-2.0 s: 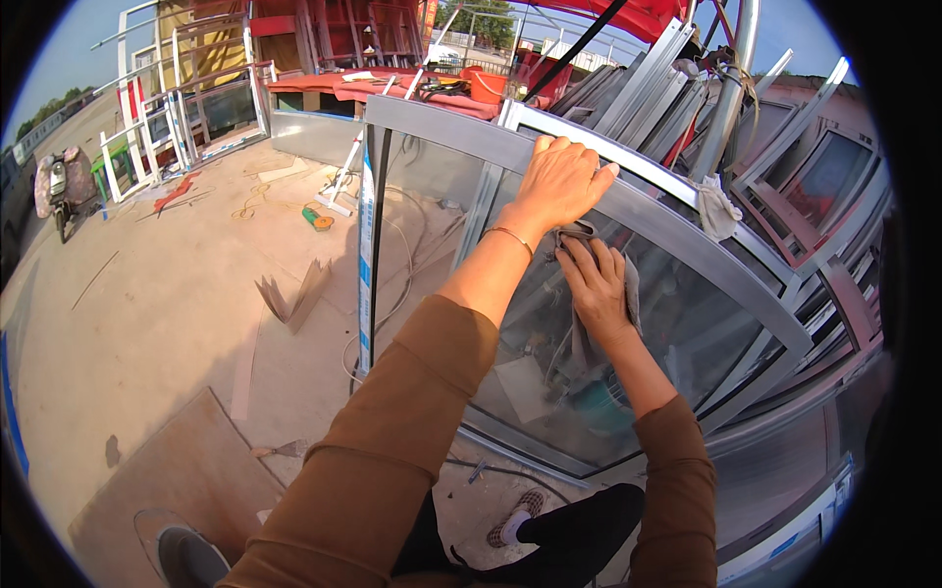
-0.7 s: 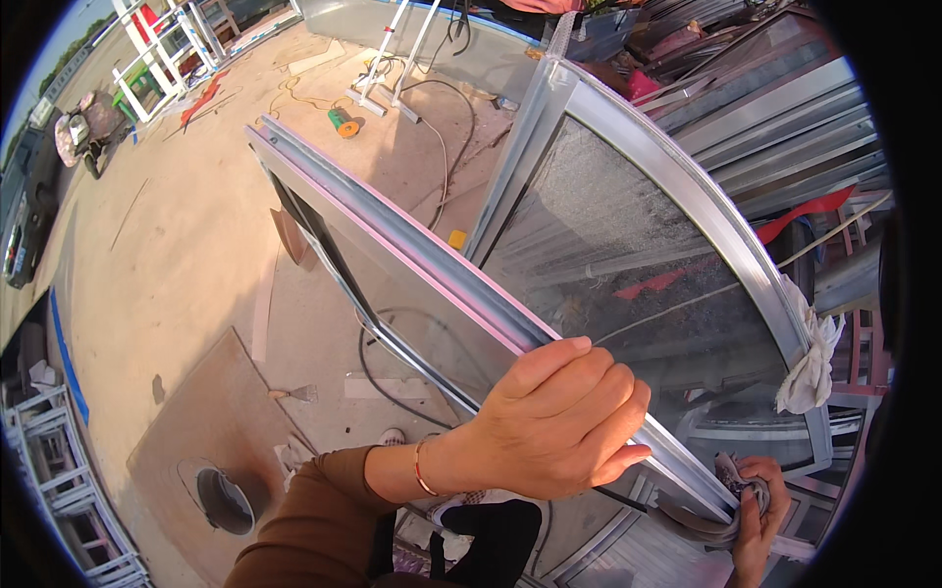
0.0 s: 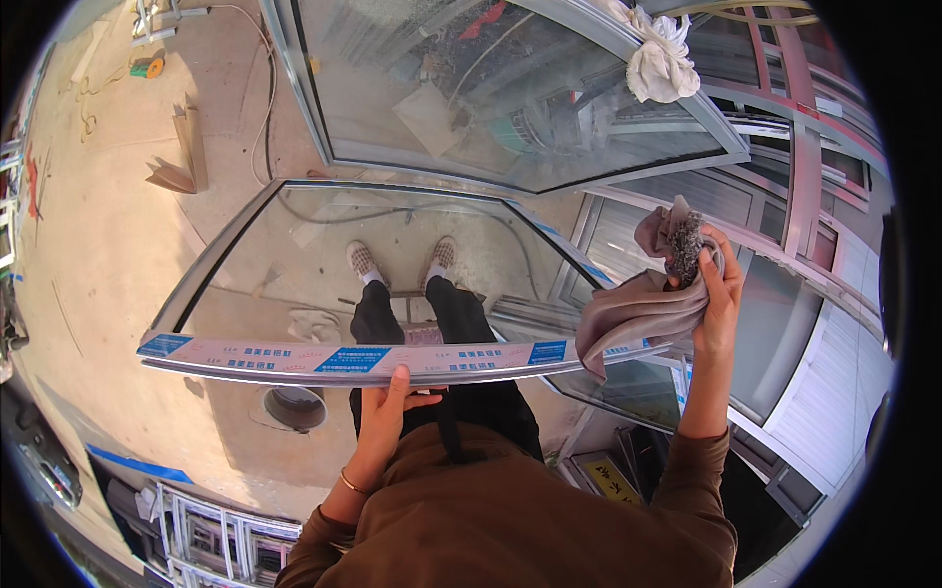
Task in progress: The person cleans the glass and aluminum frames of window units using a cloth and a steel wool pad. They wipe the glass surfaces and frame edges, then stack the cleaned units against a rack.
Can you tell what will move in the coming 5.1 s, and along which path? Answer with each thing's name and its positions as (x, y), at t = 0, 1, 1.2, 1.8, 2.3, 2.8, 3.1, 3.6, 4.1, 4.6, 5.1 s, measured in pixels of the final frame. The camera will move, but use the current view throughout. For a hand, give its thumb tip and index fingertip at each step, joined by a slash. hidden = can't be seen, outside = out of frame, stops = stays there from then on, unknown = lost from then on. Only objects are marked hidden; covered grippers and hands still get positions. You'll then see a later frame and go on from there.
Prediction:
aluminum-framed glass window with blue and white tape: (405, 265) (409, 284) (405, 280) (387, 275) (320, 287) (308, 294) (295, 293) (305, 285) (312, 284) (311, 281) (305, 287)
gray-brown cloth with steel wool pad: (662, 279) (548, 294) (518, 303) (328, 310) (351, 315) (267, 303) (255, 258) (221, 305) (282, 218) (239, 303) (230, 296)
left hand: (397, 361)/(419, 355) (396, 396)/(398, 381) (398, 392)/(399, 380) (404, 392)/(401, 382) (427, 374)/(425, 366) (444, 385)/(446, 374) (445, 385)/(444, 375) (450, 386)/(449, 376) (462, 397)/(458, 380) (454, 392)/(443, 374) (456, 387)/(440, 366)
right hand: (692, 251)/(683, 229) (526, 308)/(519, 295) (525, 323)/(513, 311) (345, 352)/(316, 350) (372, 335)/(342, 329) (283, 317)/(262, 315) (238, 277)/(229, 269) (229, 332)/(211, 328) (261, 223)/(257, 220) (268, 341)/(235, 339) (259, 332)/(225, 330)

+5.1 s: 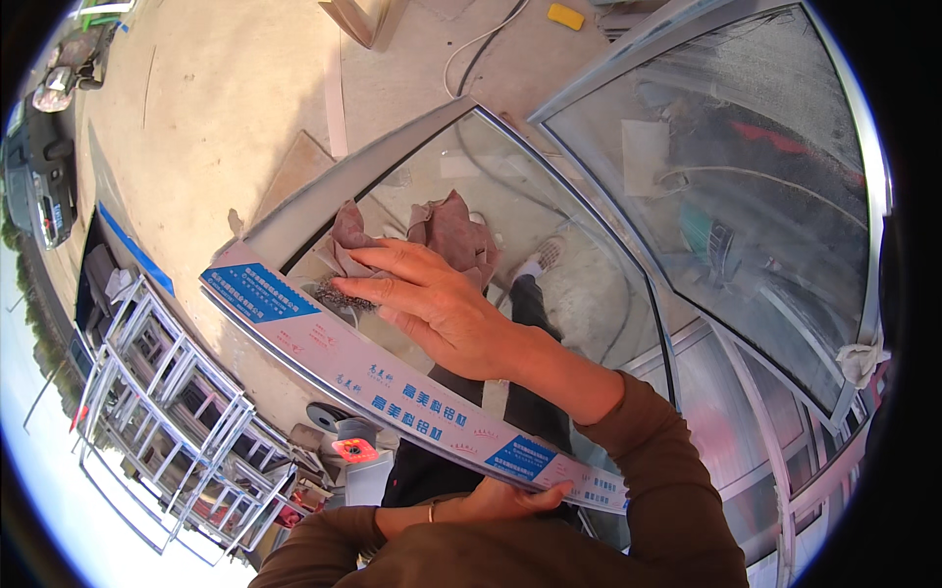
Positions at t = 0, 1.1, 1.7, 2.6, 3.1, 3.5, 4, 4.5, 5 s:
aluminum-framed glass window with blue and white tape: (471, 272) (481, 275) (476, 282) (495, 294) (530, 299) (543, 312) (541, 314) (565, 320) (581, 319)
gray-brown cloth with steel wool pad: (397, 253) (497, 348) (660, 369) (602, 422) (449, 303) (641, 452) (534, 373) (653, 432) (611, 290)
left hand: (566, 495)/(560, 462) (549, 491)/(546, 460) (546, 489)/(544, 455) (528, 490)/(526, 456) (534, 488)/(525, 452) (522, 488)/(514, 454) (508, 485)/(497, 446) (529, 480)/(517, 450) (530, 481)/(503, 454)
right hand: (409, 328)/(363, 299) (487, 399)/(451, 377) (652, 362)/(650, 356) (588, 471)/(566, 456) (429, 384)/(391, 369) (624, 487)/(611, 473) (529, 434)/(502, 428) (635, 447)/(630, 426) (590, 294)/(583, 279)

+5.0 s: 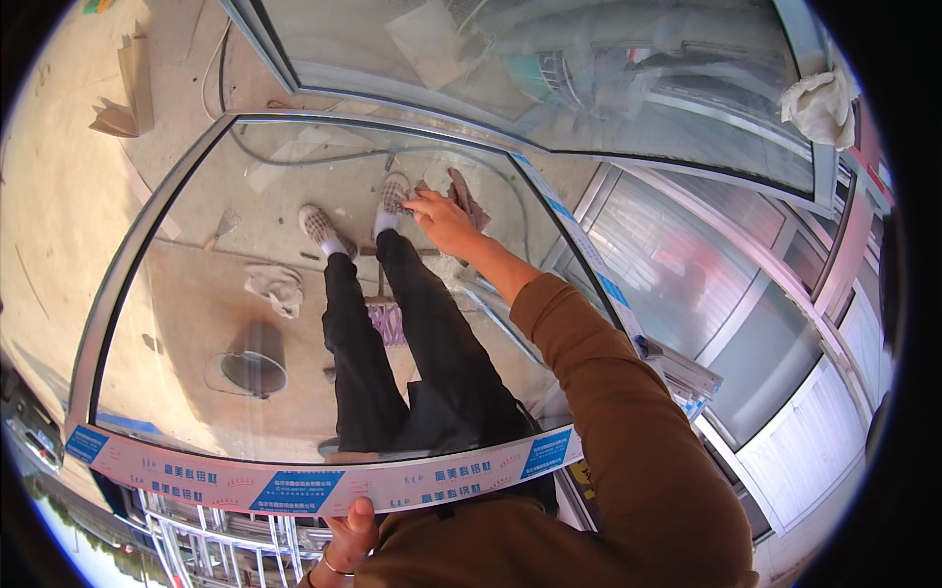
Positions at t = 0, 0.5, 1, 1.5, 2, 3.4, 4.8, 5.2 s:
aluminum-framed glass window with blue and white tape: (353, 279) (380, 274) (404, 282) (410, 284) (371, 278) (311, 270) (157, 472) (124, 327)
gray-brown cloth with steel wool pad: (442, 201) (332, 257) (585, 267) (621, 314) (278, 356) (584, 215) (835, 266) (90, 467)
left hand: (364, 501)/(364, 463) (352, 501)/(354, 457) (344, 500)/(350, 457) (339, 495)/(339, 450) (351, 495)/(354, 447) (396, 429)/(413, 385) (876, 361)/(854, 177) (107, 472)/(80, 451)
right hand: (418, 221)/(404, 210) (326, 316)/(300, 301) (550, 272)/(536, 256) (594, 338)/(575, 318) (300, 419)/(259, 413) (671, 218)/(646, 145) unknown

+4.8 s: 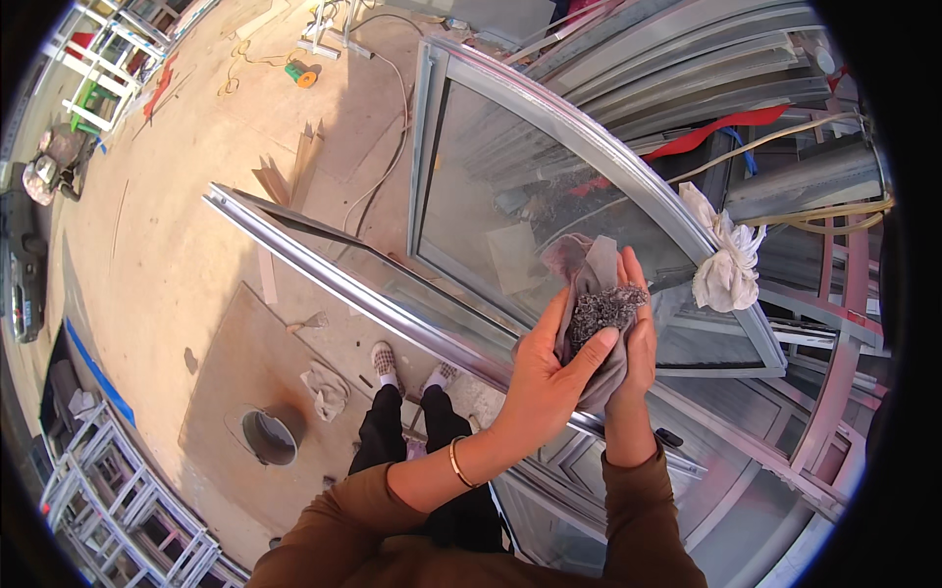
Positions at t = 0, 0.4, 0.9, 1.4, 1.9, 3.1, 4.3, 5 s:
aluminum-framed glass window with blue and white tape: (412, 309) (379, 291) (384, 301) (388, 306) (388, 305) (383, 292) (393, 269) (402, 255)
gray-brown cloth with steel wool pad: (593, 312) (248, 327) (438, 279) (356, 229) (335, 214) (369, 234) (428, 269) (494, 315)
left hand: (612, 325)/(599, 286) (269, 335)/(245, 317) (478, 297)/(444, 269) (397, 240)/(362, 228) (383, 220)/(341, 207) (395, 224)/(367, 217) (448, 262)/(426, 251) (515, 318)/(494, 301)
right hand: (649, 318)/(624, 249) (537, 362)/(528, 299) (547, 337)/(555, 298) (539, 333)/(548, 292) (541, 338)/(551, 290) (540, 321)/(547, 292) (552, 306)/(559, 275) (560, 323)/(569, 270)

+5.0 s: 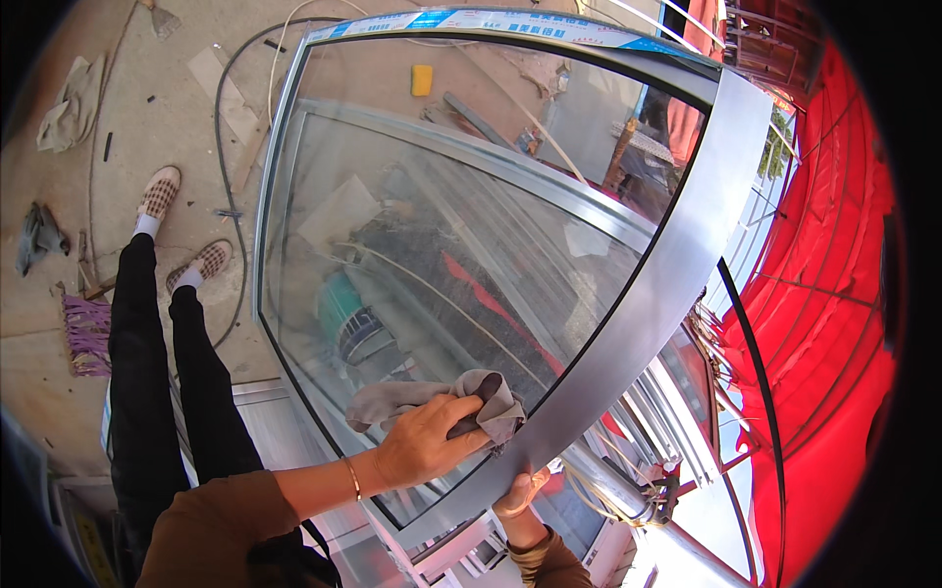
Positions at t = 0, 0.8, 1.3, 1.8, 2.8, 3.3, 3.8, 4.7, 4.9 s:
aluminum-framed glass window with blue and white tape: (449, 228) (449, 254) (441, 270) (430, 269) (432, 254) (434, 268) (429, 270) (665, 401) (538, 336)
gray-brown cloth with steel wool pad: (456, 409) (366, 351) (348, 296) (483, 392) (734, 384) (663, 392) (645, 419) (564, 402) (483, 313)
left hand: (480, 436)/(499, 421) (385, 381)/(376, 352) (374, 320)/(363, 295) (506, 429)/(514, 395) (712, 454)/(767, 419) (641, 425)/(675, 394) (606, 465)/(653, 425) (617, 587)/(658, 533) (555, 544)/(580, 512)
right hand: (521, 478)/(517, 420) (525, 483)/(519, 418) (533, 467)/(525, 411) (540, 451)/(527, 410) (519, 449)/(515, 418) (501, 454)/(499, 432) (551, 407)/(519, 364) (584, 439)/(553, 339) (456, 351)/(489, 304)

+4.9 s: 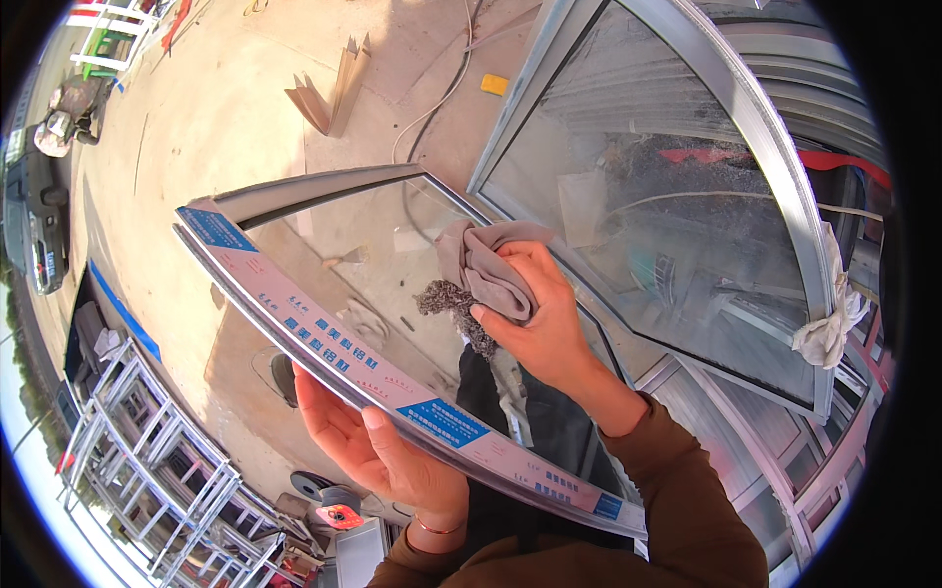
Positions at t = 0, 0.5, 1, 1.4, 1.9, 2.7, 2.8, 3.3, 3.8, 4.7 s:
aluminum-framed glass window with blue and white tape: (419, 301) (428, 293) (423, 300) (435, 307) (448, 308) (449, 308) (448, 307) (442, 309) (451, 324) (453, 329)
gray-brown cloth with steel wool pad: (483, 276) (452, 384) (376, 340) (361, 322) (496, 404) (445, 349) (454, 354) (403, 310) (592, 438) (514, 425)
left hand: (361, 418)/(303, 382) (357, 412)/(296, 394) (341, 407)/(293, 385) (335, 410)/(291, 385) (337, 409)/(287, 385) (340, 408)/(292, 383) (337, 409)/(294, 383) stops
right hand: (478, 314)/(485, 266) (453, 418)/(441, 366) (398, 372)/(366, 345) (385, 349)/(354, 326) (501, 427)/(478, 408) (460, 373)/(426, 352) (463, 375)/(432, 355) (427, 341)/(397, 321) (597, 469)/(579, 453) (533, 452)/(497, 442)

